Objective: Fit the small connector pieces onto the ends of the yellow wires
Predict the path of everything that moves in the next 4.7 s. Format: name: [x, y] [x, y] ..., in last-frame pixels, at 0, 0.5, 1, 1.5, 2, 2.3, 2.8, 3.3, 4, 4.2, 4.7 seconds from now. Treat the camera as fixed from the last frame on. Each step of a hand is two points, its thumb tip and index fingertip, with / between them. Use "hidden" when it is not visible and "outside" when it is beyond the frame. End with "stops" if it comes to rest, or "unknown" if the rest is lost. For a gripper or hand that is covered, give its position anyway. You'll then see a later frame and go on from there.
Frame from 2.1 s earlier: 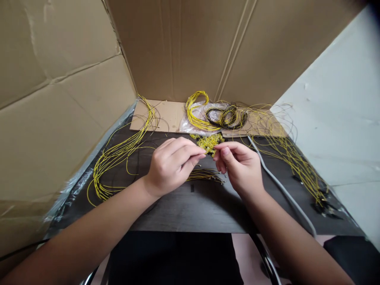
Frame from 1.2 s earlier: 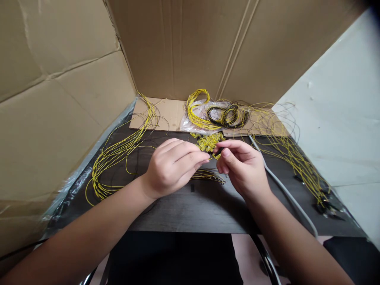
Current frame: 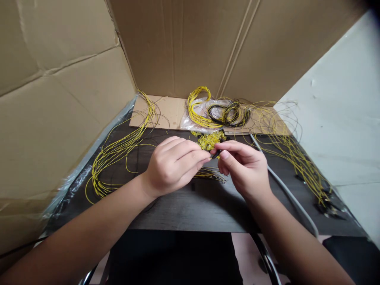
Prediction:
left hand: [204, 162]/[209, 158] [205, 161]/[211, 150] [208, 167]/[214, 153] [210, 162]/[210, 170] [209, 163]/[212, 170] [207, 165]/[209, 172] [210, 162]/[204, 180] [210, 162]/[211, 174] [212, 163]/[210, 176] [211, 163]/[208, 178] [215, 165]/[218, 154]
right hand: [221, 155]/[218, 146] [219, 158]/[218, 150] [214, 162]/[217, 149] [220, 159]/[224, 147] [221, 160]/[223, 148] [218, 162]/[219, 151] [221, 161]/[219, 150] [222, 162]/[220, 153] [218, 163]/[219, 152] [218, 163]/[217, 154] [216, 163]/[214, 153]

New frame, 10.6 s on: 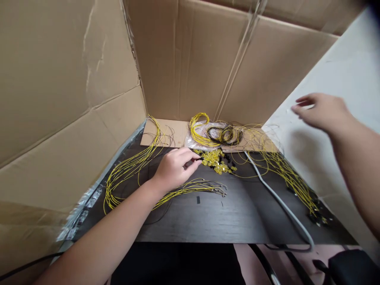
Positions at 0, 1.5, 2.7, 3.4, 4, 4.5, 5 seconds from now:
small black connector: [198, 159] [203, 160] [204, 165] stops
thin brown wire: [156, 221] [166, 214] [166, 214] [165, 214] [164, 215] [167, 212] [167, 211]
left hand: [199, 161]/[198, 160] [205, 162]/[208, 158] [204, 167]/[205, 165] [201, 168]/[204, 165] [201, 169]/[200, 169] stops

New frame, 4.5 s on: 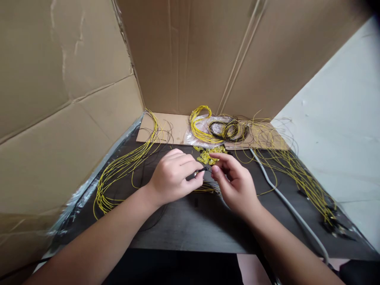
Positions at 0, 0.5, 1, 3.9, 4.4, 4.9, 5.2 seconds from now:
thin brown wire: [157, 222] [156, 222] [154, 224] [291, 157] hidden hidden hidden
single yellow wire: hidden hidden hidden hidden hidden [127, 205] [152, 225]
left hand: [201, 171]/[201, 171] [200, 170]/[200, 170] [197, 167]/[198, 167] [258, 125]/[270, 118] [278, 119]/[276, 119] [221, 151]/[223, 151] [199, 175]/[196, 178]
right hand: [213, 169]/[210, 158] [219, 168]/[214, 153] [222, 170]/[216, 158] unknown

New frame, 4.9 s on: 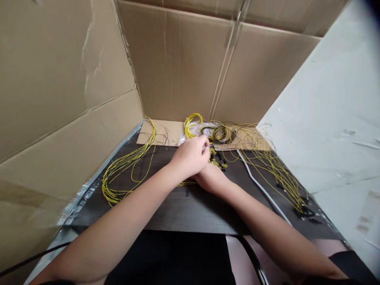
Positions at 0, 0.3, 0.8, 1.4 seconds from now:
single yellow wire: [128, 194] [148, 212] [149, 209] [150, 208]
left hand: [205, 148]/[208, 149] [189, 170]/[187, 173] [192, 167]/[193, 173] [192, 165]/[193, 168]
right hand: [192, 173]/[187, 165] [196, 171]/[194, 173] [198, 167]/[194, 163] [196, 169]/[192, 166]

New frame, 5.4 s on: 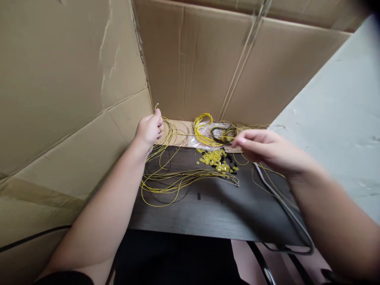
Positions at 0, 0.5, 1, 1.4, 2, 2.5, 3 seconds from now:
single yellow wire: [196, 135] [277, 134] [209, 146] [229, 153] [206, 162] [206, 181] [219, 177]
bundle of long yellow wires: [144, 176] [144, 176] [144, 176] [144, 176] [144, 176] [144, 176] [147, 164]
left hand: [162, 105]/[159, 125] [161, 133]/[155, 132] [158, 132]/[146, 126] [212, 154]/[223, 131] [190, 155]/[177, 165] [184, 176]/[181, 176] [212, 177]/[216, 169]

